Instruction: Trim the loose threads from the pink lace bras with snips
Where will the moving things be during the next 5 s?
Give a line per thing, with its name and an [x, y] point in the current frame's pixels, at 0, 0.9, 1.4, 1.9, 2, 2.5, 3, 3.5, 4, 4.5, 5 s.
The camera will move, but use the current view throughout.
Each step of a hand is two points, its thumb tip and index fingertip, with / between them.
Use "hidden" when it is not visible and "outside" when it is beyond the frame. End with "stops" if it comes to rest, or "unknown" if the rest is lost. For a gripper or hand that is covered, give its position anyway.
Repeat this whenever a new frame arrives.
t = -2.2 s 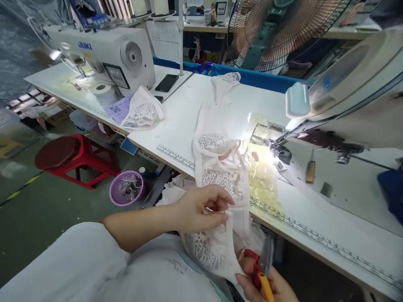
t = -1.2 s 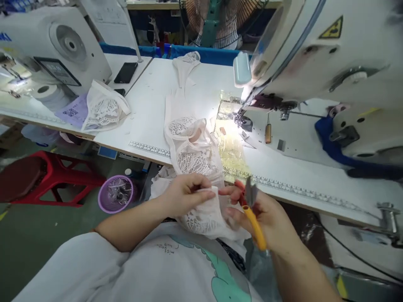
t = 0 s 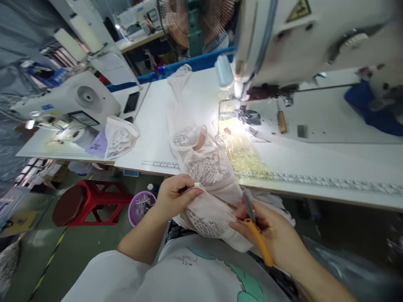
pale pink lace bra piece: [208, 218] [190, 214] [190, 207] [205, 223] [207, 229] [221, 233] [209, 221] [209, 220] [205, 226] [205, 226] [210, 222]
red and orange handled scissors: [253, 225] [266, 235] [295, 232] [307, 262] [300, 249] [281, 209] [252, 225] [259, 240] [235, 246] [253, 248] [251, 231]
left hand: [200, 189]/[197, 192] [180, 183]/[174, 188] [177, 177]/[170, 178] [197, 196]/[192, 198] [216, 205]/[211, 209] [235, 209]/[230, 212] [197, 206]/[198, 204] [187, 213]/[192, 213] [194, 210]/[193, 208] [192, 192]/[189, 197] [200, 204]/[201, 205]
right hand: [228, 222]/[238, 222] [246, 234]/[257, 236] [265, 226]/[269, 225] [286, 258]/[286, 251] [280, 248]/[278, 238] [246, 212]/[251, 209] [227, 226]/[236, 221] [234, 230]/[239, 231] [235, 236]/[227, 237] [241, 245]/[235, 241] [231, 231]/[238, 231]

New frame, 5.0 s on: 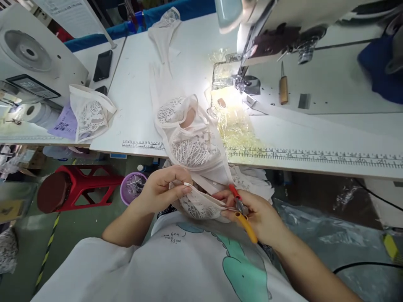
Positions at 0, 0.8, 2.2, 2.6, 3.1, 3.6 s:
pale pink lace bra piece: [200, 206] [205, 206] [206, 223] [206, 222] [205, 221] [200, 221]
red and orange handled scissors: [241, 210] [246, 211] [262, 212] [258, 210] [256, 212] [254, 214]
left hand: [189, 189]/[191, 190] [194, 199]/[193, 186] [227, 200]/[216, 199] [227, 197]/[217, 199] [226, 198]/[214, 199] [225, 201]/[210, 200]
right hand: [221, 211]/[228, 210] [226, 210]/[230, 209] [259, 236]/[274, 224] [257, 236]/[268, 223] [256, 235]/[265, 225] [250, 231]/[261, 223]

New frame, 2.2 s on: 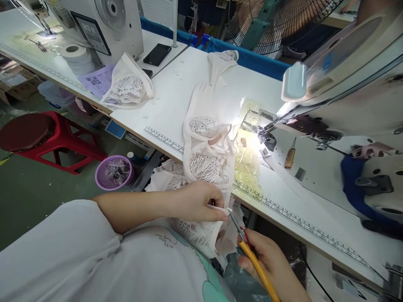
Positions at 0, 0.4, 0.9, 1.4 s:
right hand: [241, 261]/[249, 257] [240, 261]/[243, 254] [238, 260]/[241, 255] [234, 255]/[238, 253]

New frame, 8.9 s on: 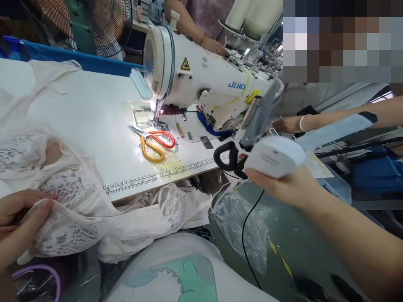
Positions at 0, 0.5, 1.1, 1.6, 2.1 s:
large black corded shears: [242, 147] [216, 139] [197, 119] [199, 132] [200, 131]
right hand: [247, 171]/[244, 158] [222, 153]/[225, 147] [191, 130]/[194, 126] [193, 131]/[195, 127] [200, 133]/[202, 130]

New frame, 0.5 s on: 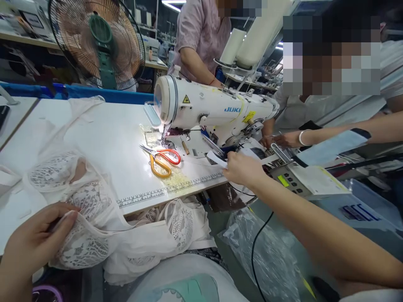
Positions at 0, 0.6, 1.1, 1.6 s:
large black corded shears: [220, 155] [202, 137] [205, 148] [205, 147]
right hand: [227, 168]/[230, 162] [196, 147]/[199, 143] [198, 147]/[201, 144] [205, 149]/[207, 146]

